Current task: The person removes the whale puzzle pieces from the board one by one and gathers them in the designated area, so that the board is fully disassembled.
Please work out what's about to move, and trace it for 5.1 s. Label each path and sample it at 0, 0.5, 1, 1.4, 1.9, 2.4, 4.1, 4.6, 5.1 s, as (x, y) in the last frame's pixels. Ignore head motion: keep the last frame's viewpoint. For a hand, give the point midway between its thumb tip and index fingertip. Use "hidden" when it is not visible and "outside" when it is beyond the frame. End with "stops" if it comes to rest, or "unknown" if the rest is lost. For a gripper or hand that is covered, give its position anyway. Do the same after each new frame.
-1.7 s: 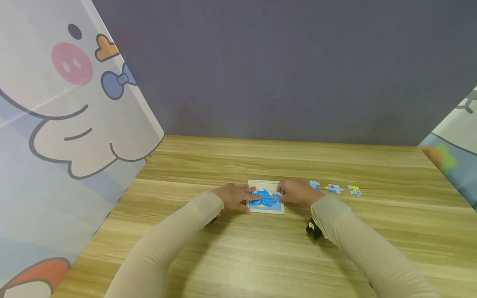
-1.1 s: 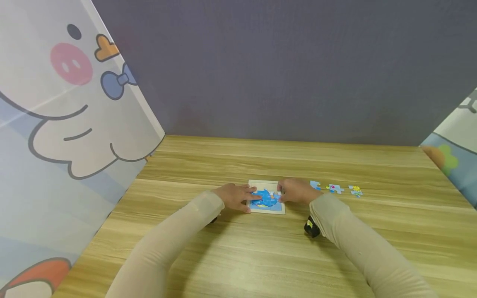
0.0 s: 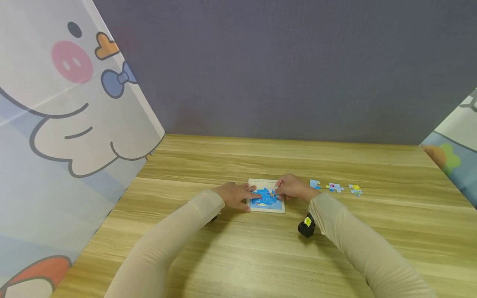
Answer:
blue and white puzzle edge piece: (275, 195) (276, 193) (283, 194) (296, 194) (310, 195) (325, 198) hidden hidden (363, 209)
right hand: (277, 195) (278, 194) (288, 194) (300, 193) (316, 195) (334, 198) unknown

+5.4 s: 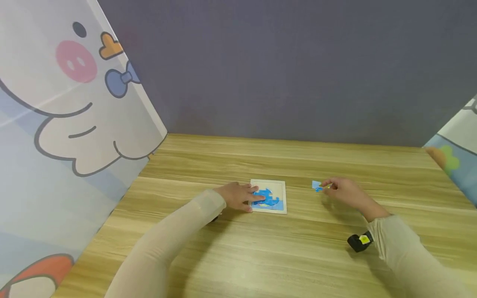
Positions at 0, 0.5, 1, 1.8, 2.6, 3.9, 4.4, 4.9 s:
blue cross-shaped puzzle piece: (268, 195) (268, 195) (266, 197) (267, 195) (266, 194) (297, 196) (318, 196) (336, 199)
right hand: (324, 190) (280, 189) (267, 199) (266, 198) (265, 192) (299, 191) (322, 192) (341, 196)

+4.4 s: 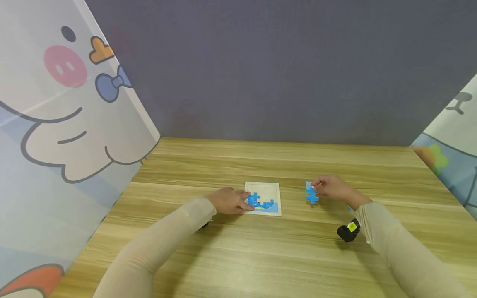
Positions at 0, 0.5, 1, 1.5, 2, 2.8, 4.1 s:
blue cross-shaped puzzle piece: (312, 196) (328, 198) (338, 204) stops
right hand: (315, 192) (333, 195) (343, 198) stops

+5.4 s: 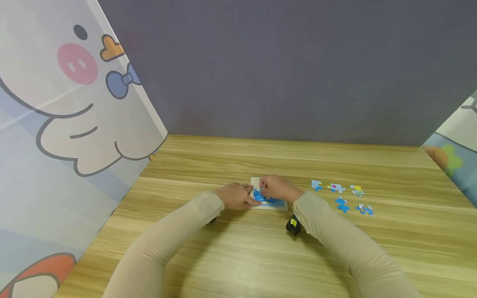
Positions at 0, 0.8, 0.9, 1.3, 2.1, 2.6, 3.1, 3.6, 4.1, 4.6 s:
blue puzzle piece with white stripes: (259, 194) (277, 188) (284, 189) (301, 190) (321, 201) stops
left hand: (256, 210) (256, 210) (257, 208) (262, 201) (262, 201) unknown
right hand: (262, 194) (282, 188) (289, 188) (307, 190) (327, 201) (328, 200) (328, 201) (328, 202) (328, 202) (315, 190)

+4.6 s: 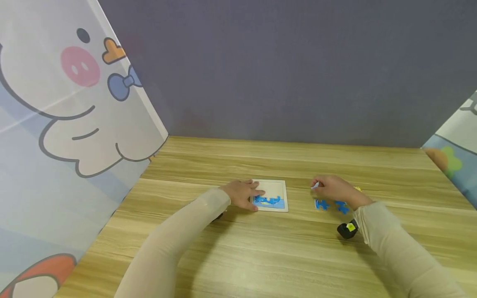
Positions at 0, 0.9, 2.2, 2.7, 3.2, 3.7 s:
light blue corner puzzle piece: (279, 204) (278, 205) (279, 205) (283, 206) (295, 206) (305, 208)
right hand: (315, 191) (282, 207) (279, 208) (283, 203) (295, 203) (305, 205)

